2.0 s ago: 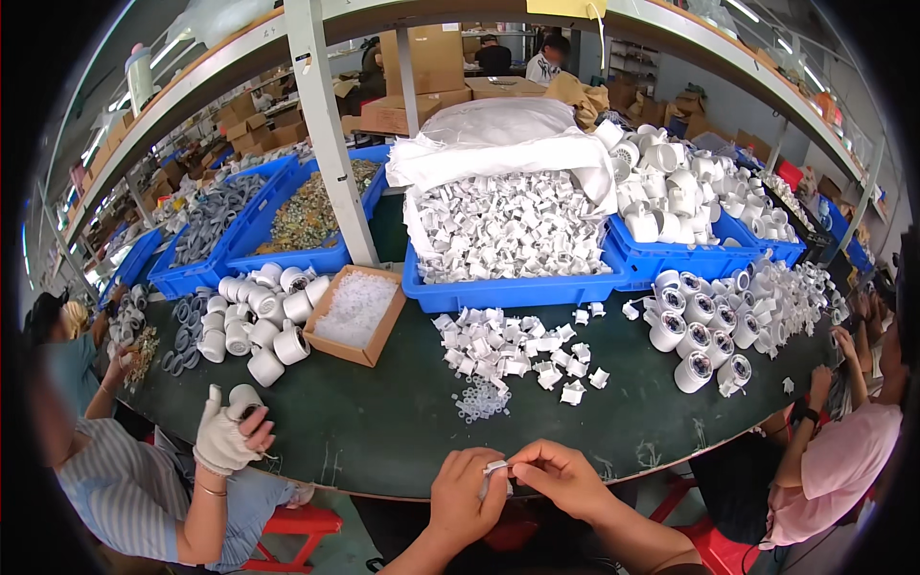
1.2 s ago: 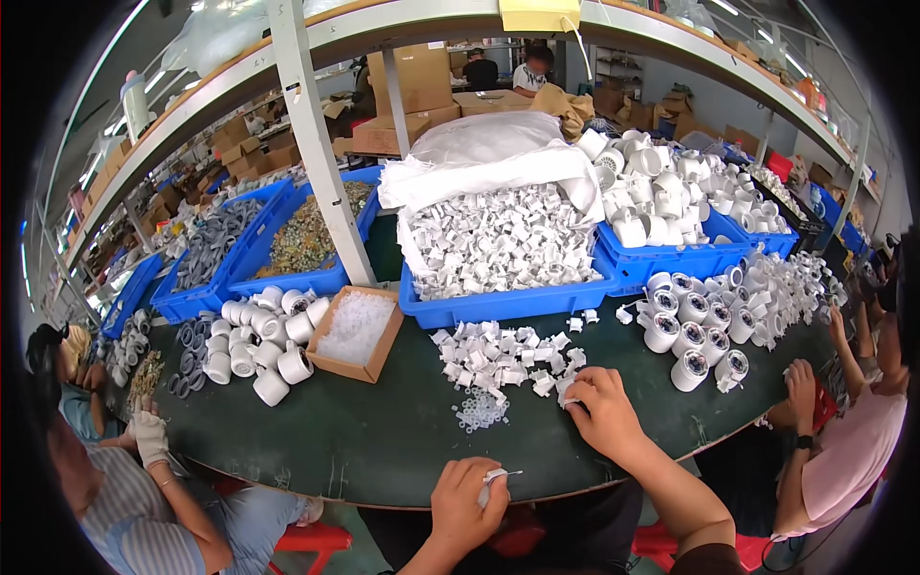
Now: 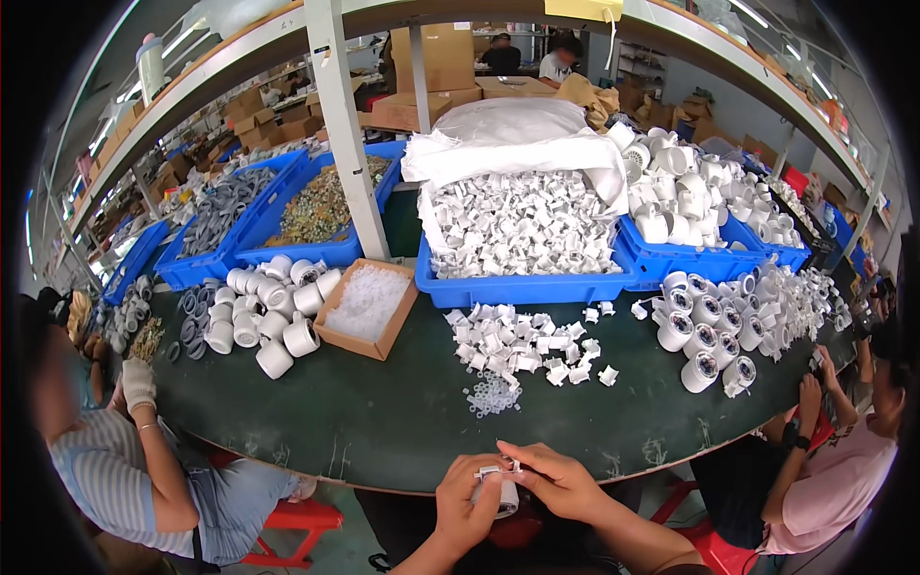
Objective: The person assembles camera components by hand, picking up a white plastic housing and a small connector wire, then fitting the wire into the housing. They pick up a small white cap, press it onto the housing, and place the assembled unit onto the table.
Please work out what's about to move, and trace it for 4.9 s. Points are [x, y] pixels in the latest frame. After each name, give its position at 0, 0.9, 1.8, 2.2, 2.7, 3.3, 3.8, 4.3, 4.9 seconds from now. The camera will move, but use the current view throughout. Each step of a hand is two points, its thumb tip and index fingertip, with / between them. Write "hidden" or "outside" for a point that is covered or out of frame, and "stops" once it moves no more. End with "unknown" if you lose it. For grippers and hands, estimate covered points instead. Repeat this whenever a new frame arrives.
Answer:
white cylindrical camera housing: [499, 493] [486, 446] [485, 465] [489, 471] [500, 471] [499, 471] [496, 472] [475, 486] [306, 404]
small white plastic cap: [515, 466] [501, 448] [496, 462] [501, 465] [505, 467] hidden hidden hidden hidden
left hand: [496, 477]/[506, 470] [495, 463]/[492, 427] [496, 472]/[496, 452] [503, 475]/[501, 458] [508, 474]/[507, 462] [507, 476]/[499, 463] [511, 474]/[500, 460] [490, 487]/[482, 477] [343, 433]/[308, 397]
right hand: [518, 477]/[503, 442] [509, 466]/[505, 436] [525, 438]/[522, 434] [523, 413]/[528, 408] [522, 473]/[517, 465] [513, 467]/[505, 463] [506, 462]/[505, 458] [497, 474]/[492, 473] [689, 343]/[715, 310]

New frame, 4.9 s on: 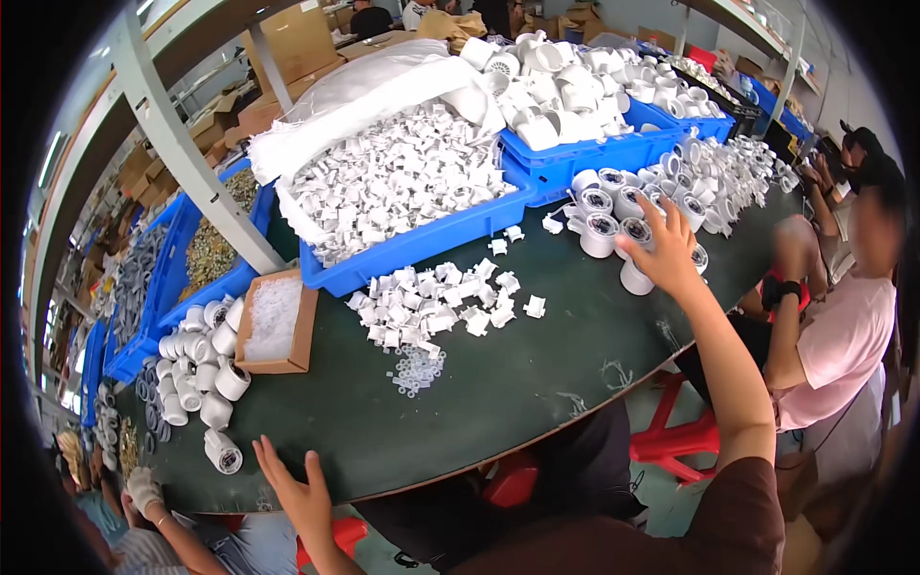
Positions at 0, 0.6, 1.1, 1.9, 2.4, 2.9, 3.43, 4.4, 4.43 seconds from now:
white cylindrical camera housing: [598, 236] [576, 248] [560, 287] [560, 287] [563, 283] [476, 419] [460, 453] stops
white cylindrical camera housing: [595, 204] [595, 204] [569, 240] stops
left hand: [303, 458]/[258, 437] [332, 450]/[303, 432] [332, 449]/[311, 434] [331, 451]/[323, 441] [331, 447]/[325, 439] [474, 469]/[439, 431] [477, 450]/[454, 422] [453, 446]/[454, 433] [453, 445]/[453, 432]
right hand: [618, 244]/[637, 202] [576, 256]/[580, 221] [557, 251]/[557, 221] [502, 275]/[487, 265] [580, 306]/[549, 260] [486, 443]/[475, 380] [475, 448]/[456, 431] [466, 437]/[466, 433] [464, 437]/[464, 432]

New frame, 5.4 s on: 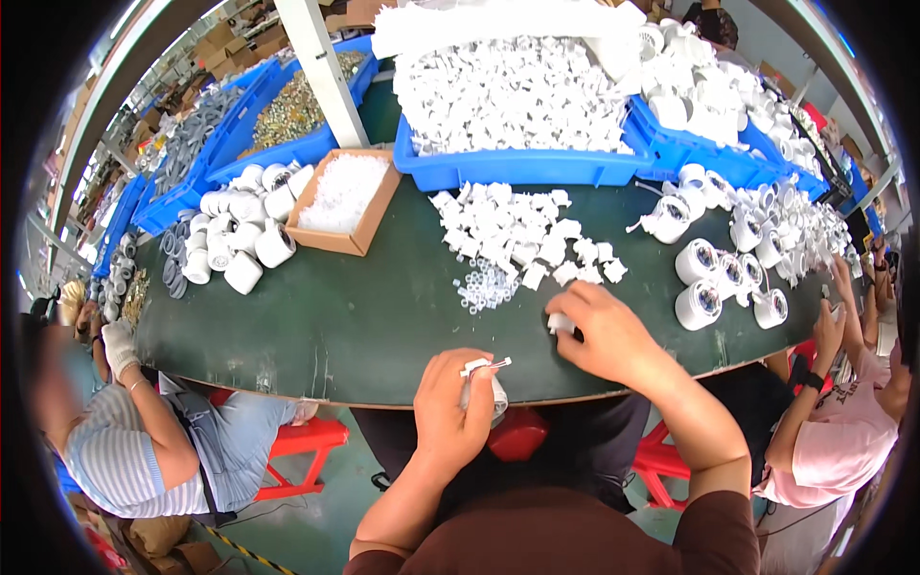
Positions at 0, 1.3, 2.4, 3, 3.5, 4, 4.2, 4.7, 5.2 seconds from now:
white cylindrical camera housing: [486, 394] [505, 365] [503, 374] [500, 376] [503, 376] [482, 400] [475, 395] [480, 394] [470, 381]
small white plastic cap: [561, 323] [514, 360] [510, 373] [510, 372] [510, 370] [481, 360] [468, 355] [477, 356] [494, 362]
left hand: [482, 369]/[489, 366] [512, 375]/[505, 341] [515, 381]/[509, 359] [508, 380]/[506, 359] [505, 380]/[505, 357] [476, 366]/[491, 354] [462, 359]/[480, 350] [470, 362]/[486, 353] [494, 372]/[493, 348]
right hand: [567, 330]/[553, 306] [514, 382]/[516, 346] [520, 390]/[516, 359] [509, 394]/[514, 362] [510, 394]/[515, 360] [508, 372]/[504, 360] [504, 371]/[502, 363] [506, 371]/[500, 362] [489, 309]/[484, 302]

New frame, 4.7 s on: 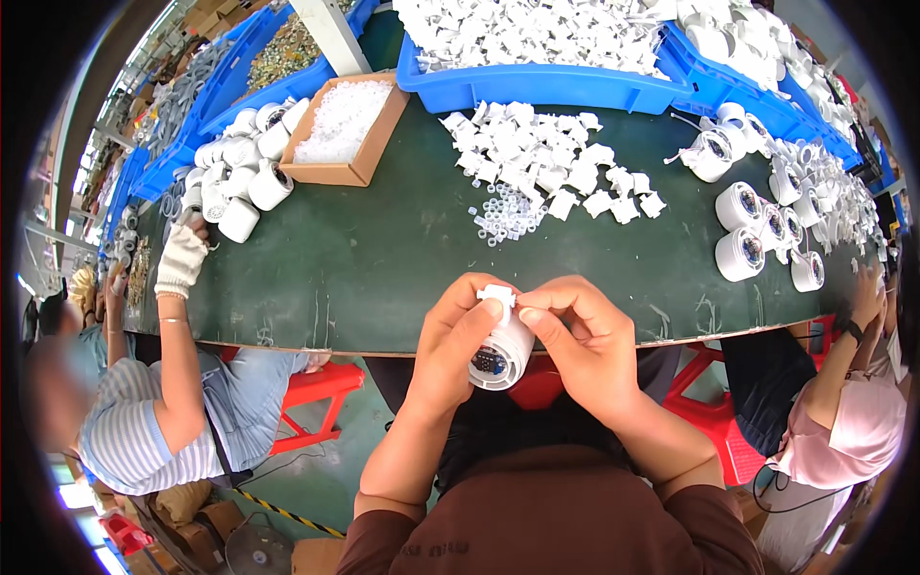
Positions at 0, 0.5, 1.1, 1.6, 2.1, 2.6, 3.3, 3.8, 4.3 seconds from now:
white cylindrical camera housing: [499, 349] [466, 336] [532, 332] [581, 311] [572, 332] [538, 314] [317, 265] [246, 276] [169, 291]
white cylindrical camera housing: [739, 254] [739, 254] [739, 254] [739, 254] [739, 254] [739, 254] [741, 249] [585, 304] [534, 324]
small white plastic cap: [496, 298] [516, 304] [542, 313] hidden hidden hidden hidden hidden hidden
left hand: [487, 304]/[506, 294] [515, 316]/[514, 288] [543, 325]/[539, 300] [552, 321]/[543, 296] [539, 327]/[529, 308] [528, 326]/[520, 308] [325, 290]/[304, 252] [550, 341]/[542, 274] [535, 330]/[543, 287]
right hand: [529, 315]/[523, 305] [509, 242]/[504, 234] [569, 268]/[558, 256] [561, 312]/[550, 299] [554, 310]/[543, 301] [549, 307]/[536, 297] [728, 244]/[769, 225] [588, 336]/[609, 278] [566, 320]/[561, 294]

